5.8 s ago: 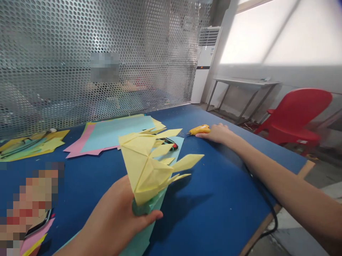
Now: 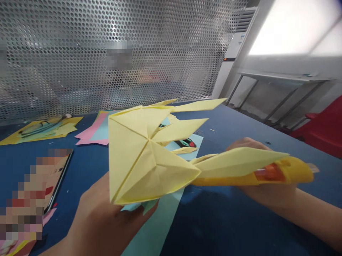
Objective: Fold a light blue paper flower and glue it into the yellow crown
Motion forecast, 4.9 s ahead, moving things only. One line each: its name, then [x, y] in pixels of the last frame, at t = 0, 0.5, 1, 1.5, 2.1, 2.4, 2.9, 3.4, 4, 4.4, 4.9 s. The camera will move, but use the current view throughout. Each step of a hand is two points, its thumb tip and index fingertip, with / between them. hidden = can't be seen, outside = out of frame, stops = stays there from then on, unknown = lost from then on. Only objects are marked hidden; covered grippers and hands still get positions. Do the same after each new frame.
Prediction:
yellow paper crown: hidden [147, 145] [140, 137] [156, 138] [150, 136] [159, 141] [163, 152] [164, 152] [166, 155] [166, 155] [170, 153]
light blue paper flower: hidden [146, 193] [139, 183] [139, 201] [138, 191] [143, 193] [143, 204] [145, 203] [147, 206] [147, 206] [154, 204]
yellow hot glue gun: [254, 173] [252, 172] [229, 141] [218, 127] [219, 131] stops
right hand: [227, 172]/[226, 163] [221, 165]/[228, 161] unknown

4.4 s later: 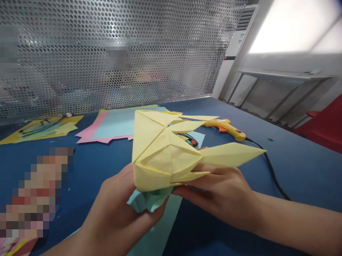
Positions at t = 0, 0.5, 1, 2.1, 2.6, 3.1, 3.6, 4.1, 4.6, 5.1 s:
yellow paper crown: [168, 149] [173, 146] [163, 144] [157, 148] [155, 149] [153, 147] [155, 145] [131, 127] [114, 114] [106, 118]
light blue paper flower: [150, 199] [157, 198] [158, 196] [162, 199] [162, 198] [159, 189] [158, 186] [122, 138] [106, 130] [108, 138]
yellow hot glue gun: [224, 127] [224, 127] [224, 127] [224, 127] [224, 127] [224, 127] [224, 127] [224, 127] [224, 127] [216, 115]
left hand: [164, 194]/[174, 179] [172, 199]/[168, 178] [164, 200]/[156, 199] [166, 209]/[153, 208] [164, 205]/[152, 209] [160, 196]/[152, 200] [159, 193]/[153, 195] [127, 139]/[129, 136] [102, 125]/[110, 125] [102, 128]/[111, 129]
right hand: [176, 186]/[169, 185] [177, 185]/[171, 185] [172, 183]/[161, 187] [161, 188]/[161, 194] [163, 189]/[160, 192] [166, 185]/[162, 191] [165, 188]/[159, 190] [175, 159]/[170, 141] [190, 136]/[190, 130] [219, 120]/[219, 118]

